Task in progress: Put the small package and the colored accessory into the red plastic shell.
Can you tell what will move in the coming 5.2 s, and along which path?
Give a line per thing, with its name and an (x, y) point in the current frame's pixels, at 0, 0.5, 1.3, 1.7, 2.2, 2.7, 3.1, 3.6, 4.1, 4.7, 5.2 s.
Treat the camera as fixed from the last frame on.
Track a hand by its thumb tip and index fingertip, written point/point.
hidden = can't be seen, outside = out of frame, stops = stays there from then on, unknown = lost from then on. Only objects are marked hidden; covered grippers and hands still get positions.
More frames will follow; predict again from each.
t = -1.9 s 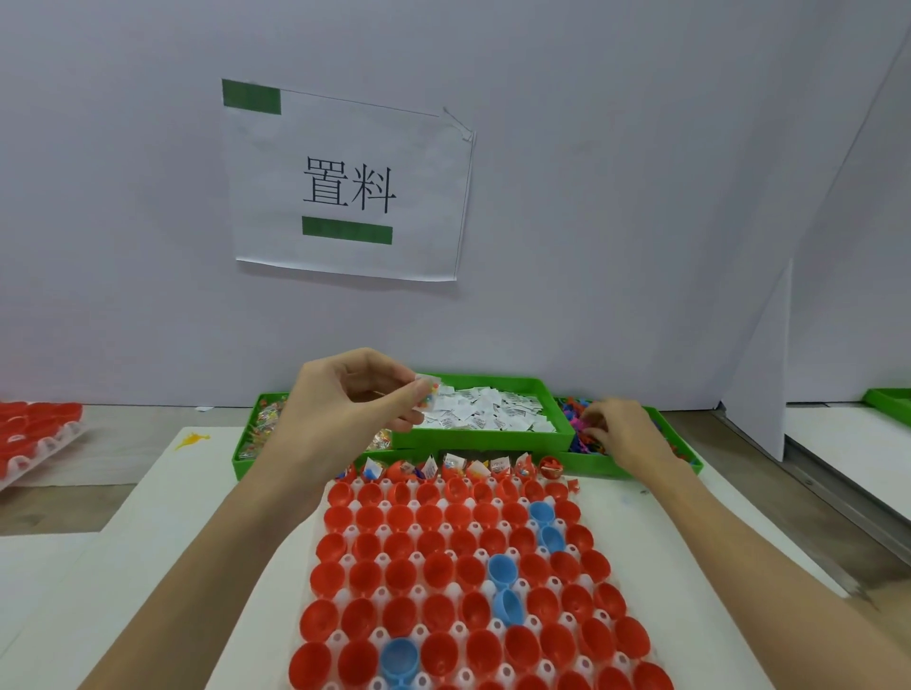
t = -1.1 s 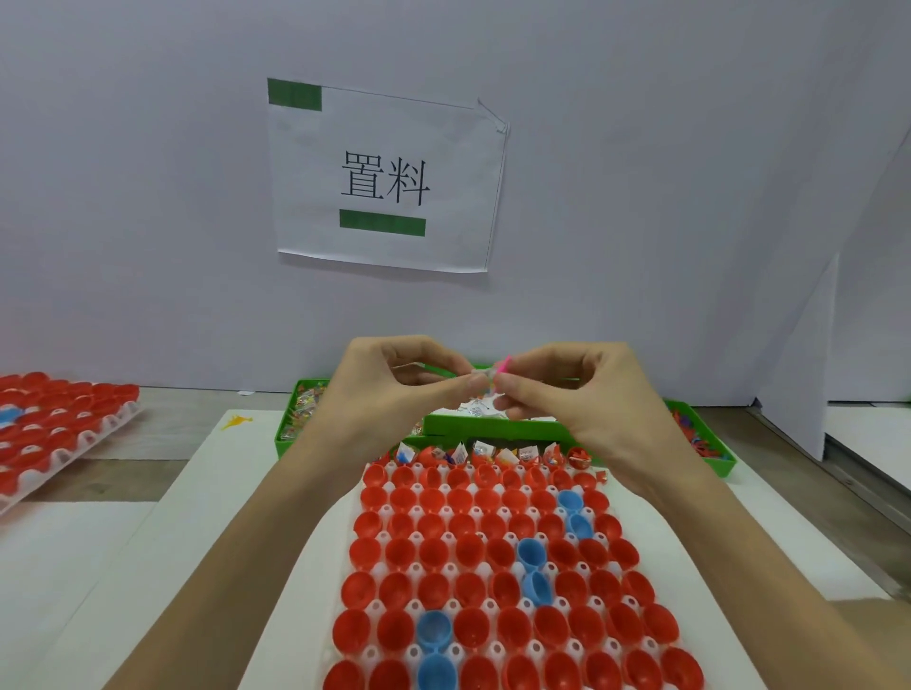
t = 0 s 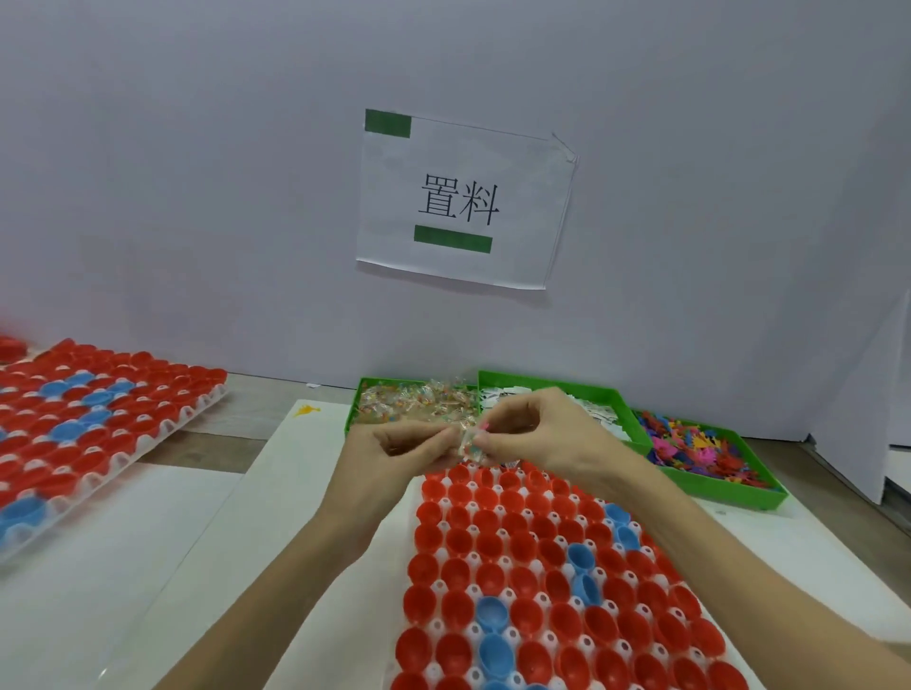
small clear candy packet: (468, 442) (428, 492) (424, 496) (424, 496) (433, 489) stops
small clear candy packet: hidden hidden hidden hidden hidden hidden hidden (429, 405) (508, 408) (516, 420) (518, 413)
left hand: (453, 437)/(458, 430) (426, 500)/(425, 490) (423, 505)/(425, 491) (425, 504)/(425, 489) (422, 496)/(428, 486) (411, 461)/(420, 459) (437, 421)/(434, 420) (431, 413)/(427, 416) (504, 405)/(514, 402) (514, 420)/(525, 417) (522, 416)/(516, 410)
right hand: (473, 437)/(473, 436) (424, 479)/(429, 475) (429, 485)/(426, 479) (436, 480)/(431, 477) (483, 451)/(478, 457) (663, 451)/(636, 464) (674, 449)/(646, 469) (673, 451)/(646, 469) (670, 447)/(653, 449) (653, 453)/(655, 443) (667, 411)/(663, 405)

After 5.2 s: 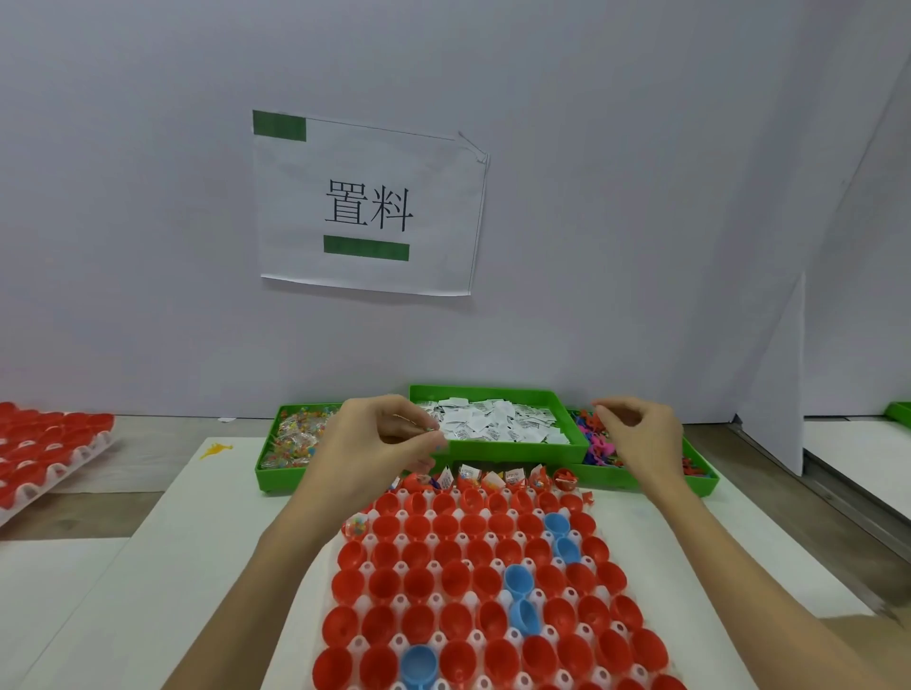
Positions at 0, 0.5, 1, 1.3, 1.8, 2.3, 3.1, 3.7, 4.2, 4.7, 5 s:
small clear candy packet: (437, 432) (487, 427) (437, 416) (432, 417) (442, 422) (436, 429) (463, 429) (459, 424) (450, 417) (392, 482) (385, 511)
small orange-red plastic toy: (595, 414) (490, 420) (437, 406) (427, 403) (436, 403) (436, 415) (455, 413) hidden hidden hidden hidden
small folded white paper slip: hidden hidden hidden hidden hidden (495, 425) (469, 409) (460, 406) (453, 400) (392, 476) (383, 507)
left hand: (442, 436)/(435, 429) (493, 436)/(495, 425) (437, 410)/(435, 402) (430, 417)/(430, 409) (443, 418)/(440, 412) (439, 426)/(435, 419) (460, 425)/(458, 416) (459, 413)/(456, 399) (449, 409)/(446, 398) (399, 486)/(400, 476) (388, 509)/(392, 502)
right hand: (599, 410)/(595, 404) (492, 417)/(491, 411) (483, 436)/(476, 421) (480, 433)/(482, 435) (478, 402)/(475, 412) (490, 426)/(504, 423) (474, 423)/(474, 414) (468, 409)/(454, 407) (457, 422)/(465, 397) (392, 494)/(397, 485) (388, 517)/(392, 515)

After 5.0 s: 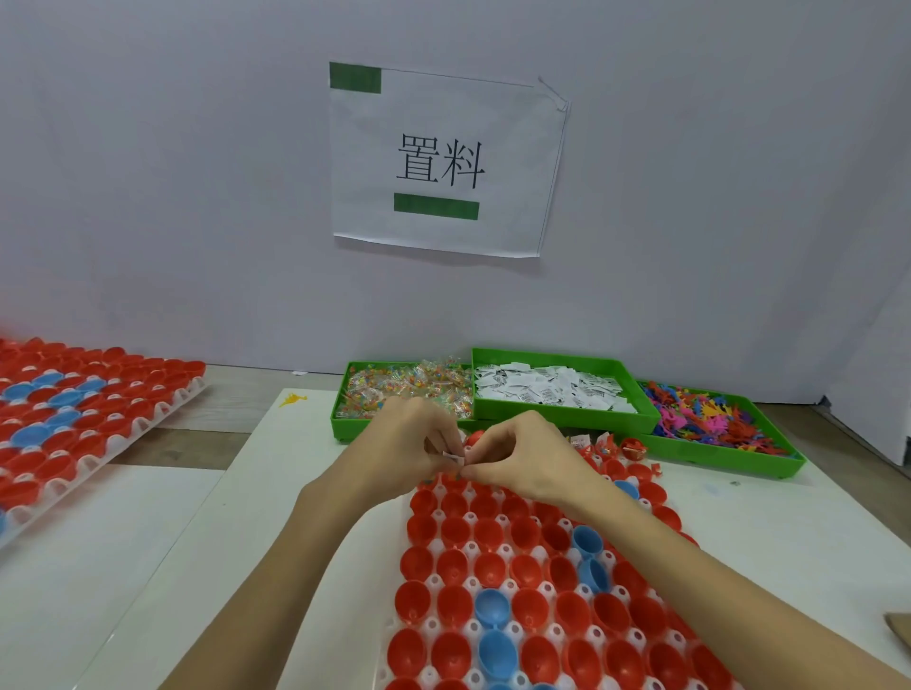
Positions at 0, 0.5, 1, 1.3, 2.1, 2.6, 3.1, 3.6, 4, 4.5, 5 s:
small clear candy packet: hidden hidden hidden hidden hidden hidden (446, 401) (460, 390) (475, 396) (479, 393) (543, 421)
small folded white paper slip: hidden hidden hidden hidden hidden hidden hidden hidden (549, 391) (578, 369) (550, 409)
left hand: (459, 462)/(463, 456) (467, 461)/(464, 455) (465, 470)/(466, 461) (464, 467)/(461, 457) (465, 456)/(469, 450) (425, 402)/(430, 398) (440, 402)/(445, 401) (454, 391)/(455, 389) (473, 396)/(474, 391) (475, 391)/(476, 380) (544, 421)/(541, 409)
right hand: (459, 470)/(462, 468) (474, 473)/(465, 476) (462, 462)/(464, 461) (463, 470)/(466, 459) (479, 448)/(474, 452) (630, 439)/(614, 441) (659, 433)/(640, 437) (613, 406)/(598, 396) (547, 389)/(558, 395) (573, 368)/(578, 370) (538, 424)/(542, 414)

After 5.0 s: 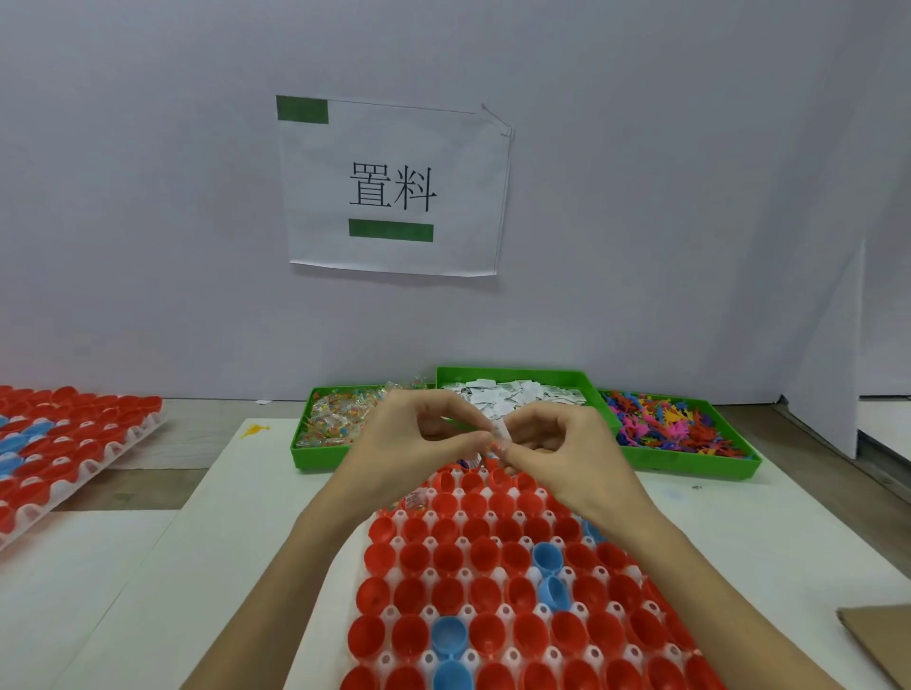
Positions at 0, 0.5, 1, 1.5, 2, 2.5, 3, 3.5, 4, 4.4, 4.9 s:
small clear candy packet: (492, 441) (494, 441) (487, 433) (482, 433) (488, 434) (463, 450) (446, 493) (446, 501) stops
small folded white paper slip: (500, 428) (495, 432) (489, 428) (485, 427) (488, 425) (465, 439) hidden hidden hidden hidden hidden
small blue plastic toy: hidden hidden hidden (604, 389) (493, 423) hidden hidden hidden hidden hidden hidden
left hand: (493, 440)/(491, 429) (499, 437)/(496, 428) (493, 429)/(487, 418) (492, 424)/(486, 414) (491, 430)/(486, 414) (464, 448)/(461, 437) (438, 493)/(449, 485) (441, 493)/(452, 489) (414, 439)/(422, 435) (351, 450)/(365, 437) (340, 411)/(347, 397)
right hand: (489, 444)/(493, 433) (600, 400)/(590, 393) (619, 428)/(615, 421) (603, 386)/(602, 380) (498, 420)/(497, 416) (464, 456)/(463, 438) (447, 497)/(439, 485) (463, 489)/(446, 486) (465, 471)/(463, 474) (571, 447)/(554, 454) (581, 444)/(565, 448)

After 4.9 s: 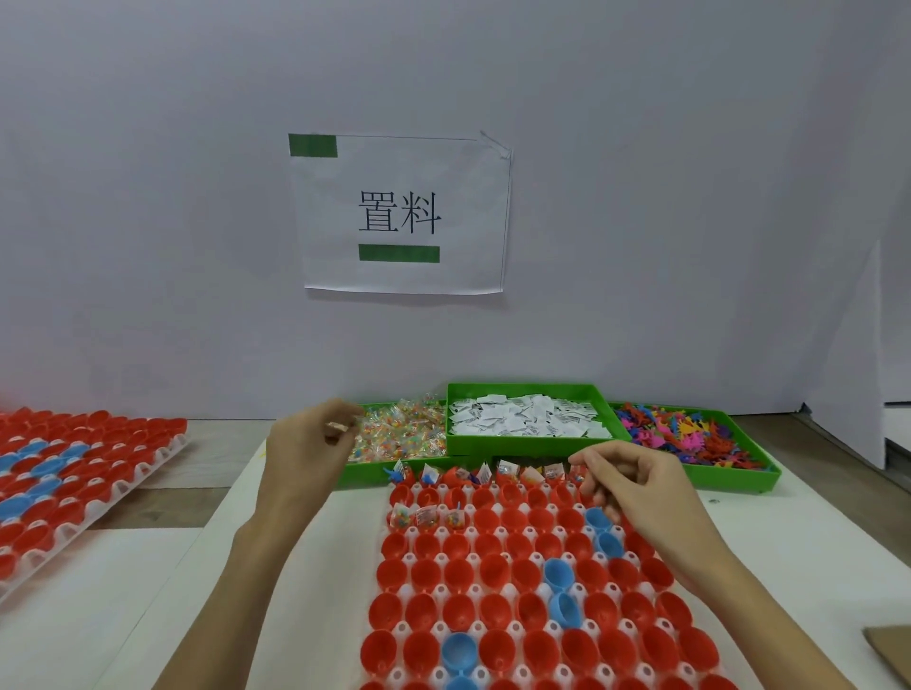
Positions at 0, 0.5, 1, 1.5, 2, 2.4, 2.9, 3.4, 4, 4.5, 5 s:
small clear candy packet: (349, 425) (404, 385) (415, 395) (474, 426) (494, 447) (493, 449) (490, 449) (510, 447) (515, 479) (479, 504) (486, 513)
small folded white paper slip: hidden hidden (533, 412) (480, 408) (491, 434) (486, 438) (484, 439) (502, 435) (510, 470) (479, 498) hidden
small pink plastic toy: hidden hidden hidden hidden hidden hidden (649, 436) (567, 425) (520, 465) (489, 492) hidden
left hand: (352, 430)/(358, 416) (404, 390)/(408, 370) (413, 398)/(419, 380) (471, 423)/(468, 406) (497, 447)/(495, 422) (494, 444)/(495, 427) (495, 445)/(494, 429) (511, 444)/(507, 422) (516, 478)/(515, 448) (486, 500)/(488, 481) (484, 506)/(484, 479)
right hand: (588, 458)/(572, 463) (519, 409)/(527, 418) (528, 412)/(534, 413) (487, 422)/(476, 410) (576, 416)/(567, 410) (647, 444)/(631, 428) (653, 441)/(653, 422) (561, 443)/(559, 419) (527, 470)/(519, 457) (480, 509)/(485, 493) (497, 519)/(484, 512)

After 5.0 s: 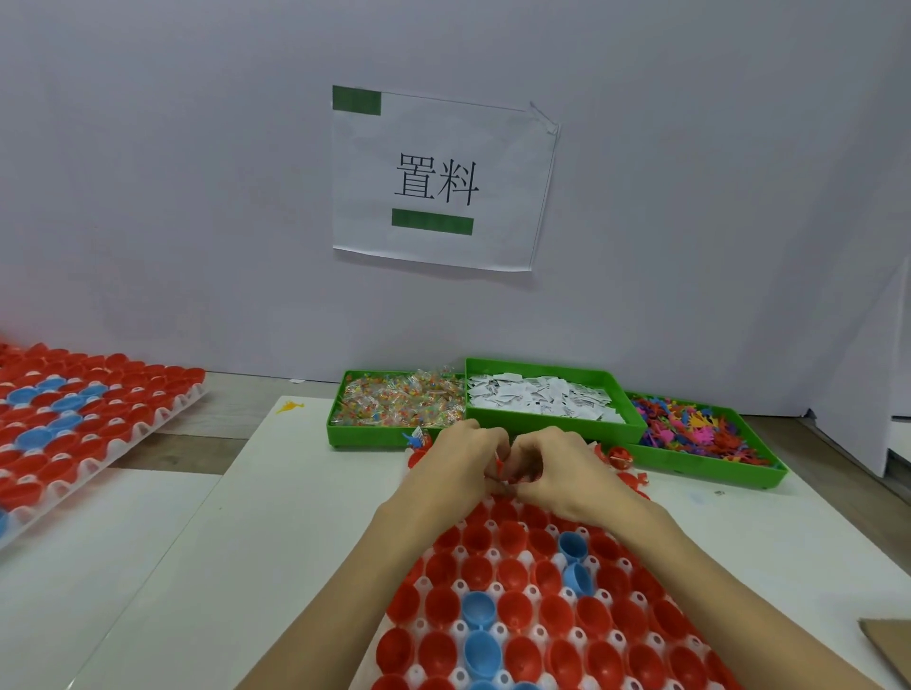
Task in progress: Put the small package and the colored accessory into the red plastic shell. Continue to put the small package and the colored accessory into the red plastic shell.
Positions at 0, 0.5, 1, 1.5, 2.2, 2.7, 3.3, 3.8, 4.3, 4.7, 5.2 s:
small clear candy packet: hidden hidden hidden hidden (364, 410) (395, 366) (440, 359) (450, 368) (497, 391) (536, 430) (521, 421)
small folded white paper slip: hidden hidden hidden hidden hidden hidden (556, 406) (569, 386) (552, 386) (535, 415) (513, 411)
left hand: (502, 477)/(503, 451) (501, 471)/(505, 447) (408, 402)/(425, 382) (359, 424)/(382, 406) (355, 421)/(365, 420) (380, 347)/(404, 357) (420, 338)/(458, 349) (436, 352)/(464, 356) (506, 397)/(492, 364) (540, 433)/(540, 401) (530, 427)/(519, 413)
right hand: (514, 490)/(503, 482) (505, 488)/(501, 475) (627, 433)/(607, 433) (628, 434)/(609, 434) (628, 435)/(611, 436) (596, 415)/(578, 404) (549, 405)/(552, 409) (563, 383)/(568, 394) (554, 396)/(549, 396) (546, 429)/(540, 428) (666, 429)/(657, 423)

